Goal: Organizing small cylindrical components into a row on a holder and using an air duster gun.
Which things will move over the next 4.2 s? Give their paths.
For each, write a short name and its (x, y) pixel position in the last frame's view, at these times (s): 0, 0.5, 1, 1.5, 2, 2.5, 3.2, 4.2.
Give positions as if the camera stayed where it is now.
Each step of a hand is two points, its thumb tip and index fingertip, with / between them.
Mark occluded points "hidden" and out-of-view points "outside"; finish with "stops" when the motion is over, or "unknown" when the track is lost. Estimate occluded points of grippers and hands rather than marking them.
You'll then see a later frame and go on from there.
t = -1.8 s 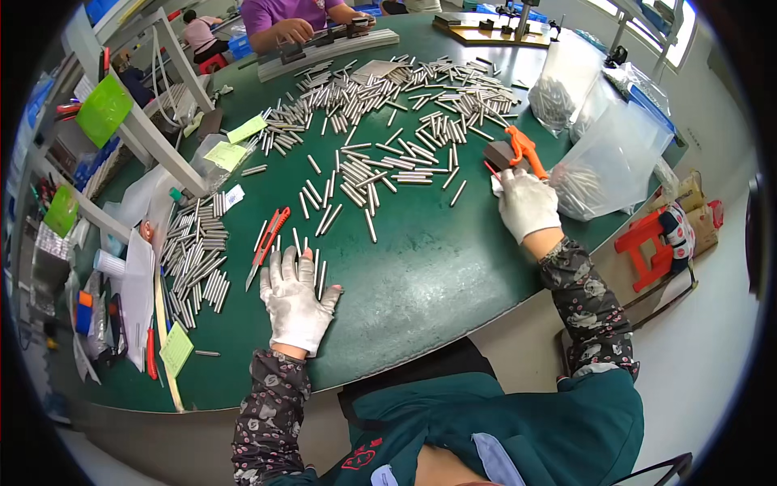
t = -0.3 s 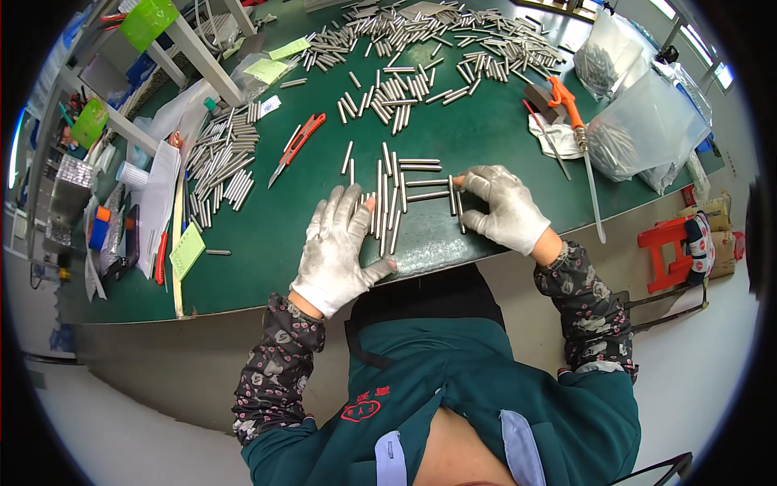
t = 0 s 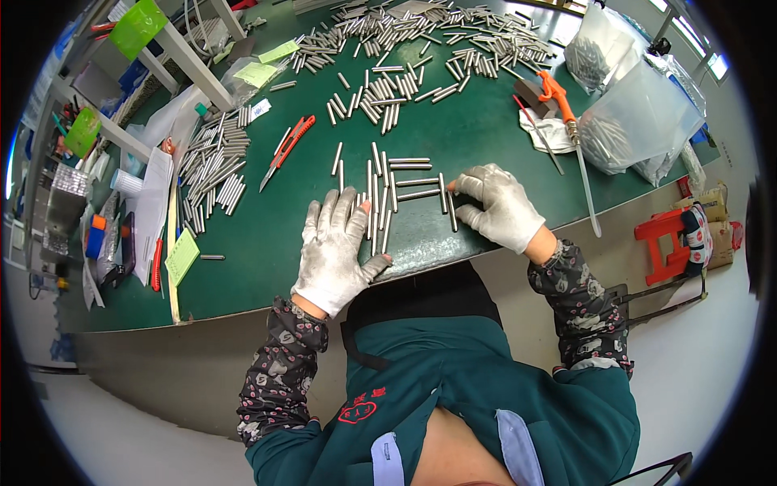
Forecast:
pair of steel rods: (448, 203) (445, 194) (447, 198) (445, 200) (466, 189) (462, 197) (456, 214) hidden
pair of steel rods: (418, 188) (418, 188) (422, 191) (424, 195) (433, 204) (435, 200) (438, 220) hidden
left hand: (382, 259)/(364, 202) (406, 235)/(395, 179) (412, 210)/(409, 182) (408, 200)/(407, 185) (425, 211)/(410, 208) (429, 212)/(415, 214) (421, 207)/(430, 196) (413, 228)/(392, 197)
right hand: (462, 218)/(454, 190) (459, 198)/(455, 185) (463, 198)/(452, 189) (463, 201)/(448, 196) (475, 203)/(468, 201) (473, 209)/(467, 189) (448, 238)/(442, 190) (443, 237)/(440, 191)

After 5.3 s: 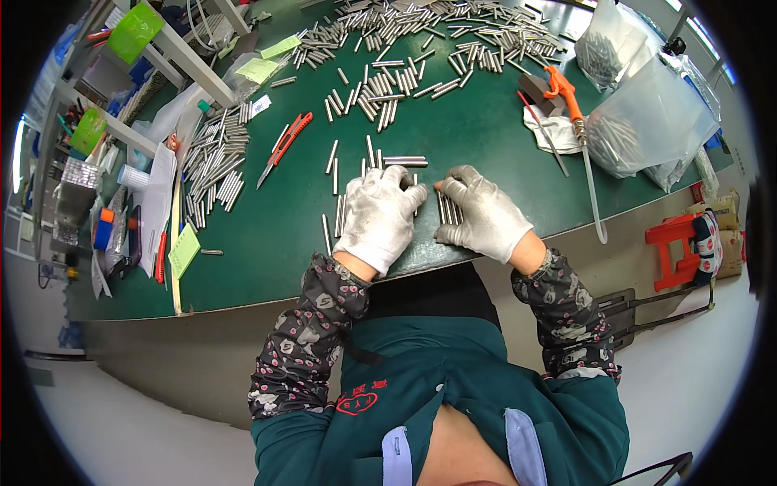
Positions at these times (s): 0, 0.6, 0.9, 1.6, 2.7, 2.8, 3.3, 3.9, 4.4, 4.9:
pair of steel rods: (406, 160) (406, 160) (406, 160) (406, 160) (406, 160) (406, 160) (406, 160) (406, 160) (406, 162) (492, 171)
left hand: (404, 203)/(420, 192) (411, 206)/(387, 193) (406, 213)/(394, 190) (408, 182)/(407, 169) (444, 241)/(430, 193) (435, 240)/(422, 195) (394, 232)/(401, 226) (440, 244)/(437, 197) (377, 213)/(371, 183) (347, 228)/(332, 201)
right hand: (440, 235)/(442, 186) (450, 201)/(445, 179) (457, 194)/(452, 175) (485, 183)/(485, 169) (460, 246)/(455, 193) (463, 247)/(455, 194) (465, 244)/(455, 192) (467, 246)/(451, 191) (426, 175)/(422, 154) (504, 165)/(492, 164)

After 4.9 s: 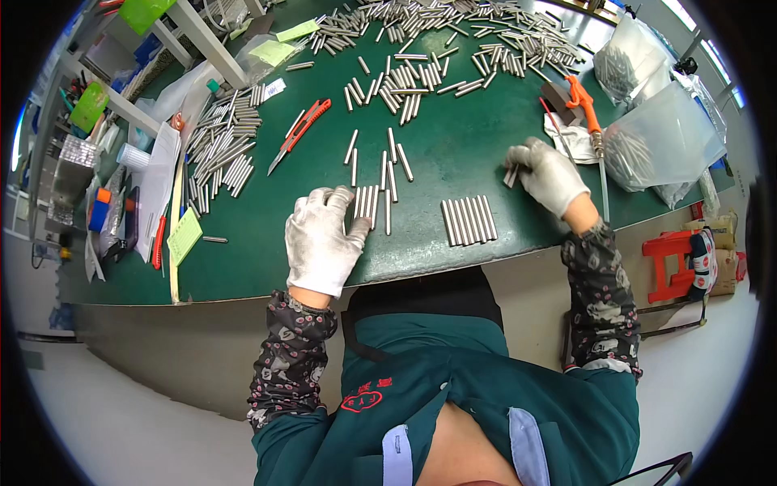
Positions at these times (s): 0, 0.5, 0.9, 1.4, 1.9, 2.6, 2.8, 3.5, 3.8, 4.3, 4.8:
row of steel rods: (469, 221) (469, 221) (469, 221) (469, 221) (468, 223) (465, 222) (463, 224) (456, 223) (455, 225) (452, 225) (450, 229)
pair of steel rods: (511, 175) (503, 215) (503, 216) (502, 216) (500, 215) hidden hidden hidden hidden hidden hidden
small bunch of steel rods: (367, 205) (378, 210) (374, 215) (391, 223) (447, 230) hidden hidden hidden hidden hidden hidden
small bunch of steel rods: hidden hidden hidden hidden (355, 217) (355, 217) (356, 220) (415, 235) stops
left hand: (360, 222)/(347, 193) (379, 226)/(364, 193) (377, 235)/(350, 206) (377, 237)/(373, 214) (432, 242)/(435, 208) (426, 248)/(409, 200) (359, 236)/(332, 214) (408, 275)/(399, 203) (419, 258)/(417, 206) (394, 198)/(373, 162) (385, 191)/(377, 164)
right hand: (521, 169)/(509, 168) (514, 204)/(502, 195) (516, 200)/(507, 191) (515, 201)/(506, 192) (498, 237)/(498, 188) (480, 245)/(474, 178) (490, 226)/(487, 177) (493, 220)/(489, 188) (494, 219)/(488, 196) (495, 217)/(489, 195) (408, 162)/(405, 160)

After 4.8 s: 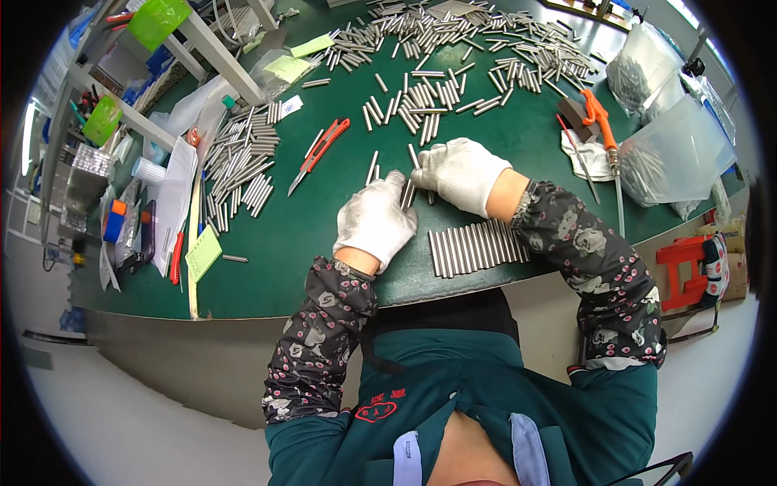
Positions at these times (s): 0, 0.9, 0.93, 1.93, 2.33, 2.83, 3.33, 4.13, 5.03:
row of steel rods: (478, 247) (478, 247) (478, 247) (478, 247) (478, 247) (478, 247) (457, 255) (465, 251) (464, 252)
small bunch of steel rods: (408, 193) (409, 208) (409, 209) (420, 264) (420, 264) (420, 264) hidden hidden hidden
pair of steel rods: (374, 170) (374, 170) (374, 170) (374, 170) (375, 176) (384, 231) (402, 268) hidden hidden
steel rod: (413, 157) (413, 157) (413, 157) (408, 163) (404, 179) (397, 229) (414, 262) hidden hidden
left hand: (405, 211)/(396, 184) (395, 217)/(394, 191) (394, 217)/(395, 192) (378, 209)/(367, 185) (373, 190)/(360, 184) (379, 252)/(367, 242) (411, 291)/(396, 218) (431, 307)/(436, 229) (429, 291)/(424, 216)
right hand: (427, 182)/(424, 179) (418, 200)/(405, 193) (421, 199)/(406, 191) (417, 184)/(410, 172) (418, 176)/(419, 173) (407, 209)/(386, 204) (449, 227)/(438, 193) (556, 208)/(561, 180) (479, 163)/(479, 156)

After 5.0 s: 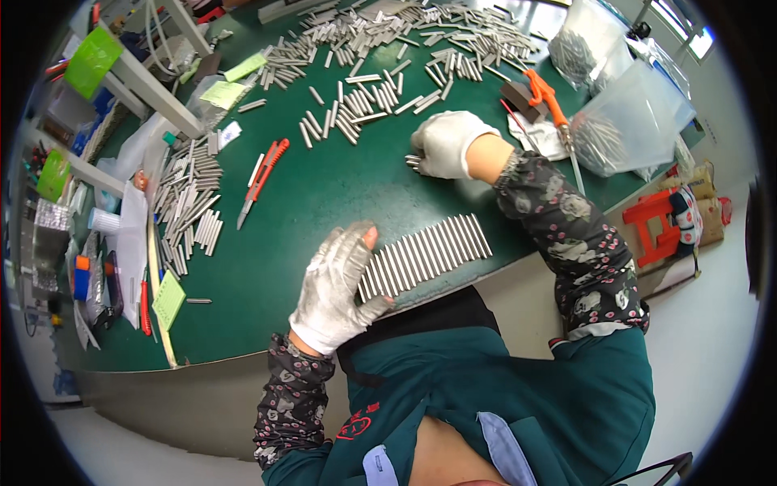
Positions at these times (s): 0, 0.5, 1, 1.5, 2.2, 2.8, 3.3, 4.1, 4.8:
orange air duster gun: (543, 95) (543, 95) (543, 95) (536, 90) (502, 192) (549, 329) (542, 338) (544, 332) (531, 342)
row of steel rods: (424, 256) (426, 255) (429, 249) (434, 251) (440, 245) (440, 245) (454, 250) stops
small bunch of steel rods: (415, 162) (492, 235) (488, 232) (489, 236) hidden hidden hidden hidden hidden
left hand: (395, 302)/(376, 228) (384, 299)/(373, 228) (388, 295)/(369, 226) (387, 295)/(370, 227) (400, 285)/(377, 238) (472, 303)/(488, 214) (446, 300)/(492, 220) (449, 297)/(492, 217) unknown
right hand: (427, 163)/(426, 155) (500, 242)/(494, 201) (490, 258)/(467, 210) (540, 105)/(543, 98) (545, 221)/(539, 189) (530, 359)/(522, 345) (526, 357)/(528, 346) (521, 360)/(522, 347) (518, 362)/(519, 352)

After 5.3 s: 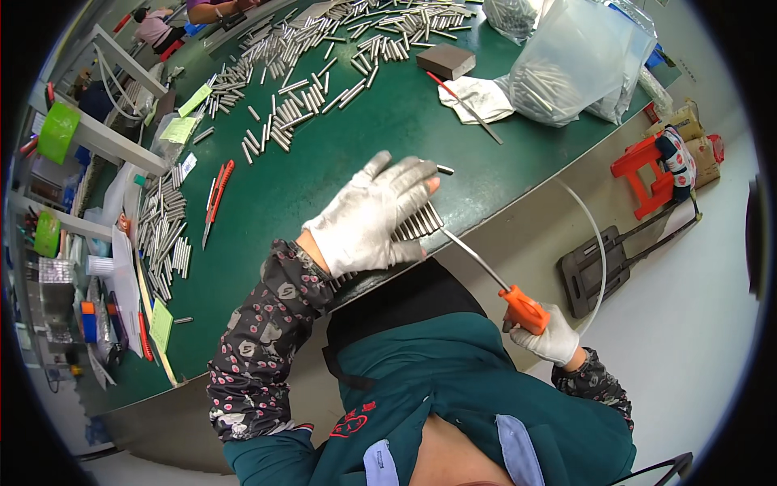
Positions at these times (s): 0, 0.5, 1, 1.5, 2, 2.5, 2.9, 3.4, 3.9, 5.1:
orange air duster gun: (523, 309) (529, 310) (526, 309) (520, 310) (508, 312) (485, 324) (487, 327) (479, 329) (474, 333) (475, 327)
row of steel rods: (401, 231) (395, 230) (395, 230) (404, 231) (407, 233) (380, 235) (380, 234) (381, 232) (369, 240) (370, 240)
steel rod: (443, 169) (453, 153) (446, 201) (439, 212) (442, 209) (432, 198) stops
left hand: (415, 255)/(438, 179) (443, 155)/(439, 146) (436, 182)/(438, 172) (418, 258)/(439, 198) (419, 268)/(444, 192) (360, 316)/(370, 222) unknown
right hand: (508, 336)/(508, 325) (513, 335)/(512, 324) (511, 335)/(509, 322) (507, 334)/(508, 324) (496, 339)/(498, 329) (483, 345)/(483, 336) (484, 347)/(484, 333) (477, 348)/(473, 332) (472, 353)/(471, 342) (475, 347)/(473, 333)

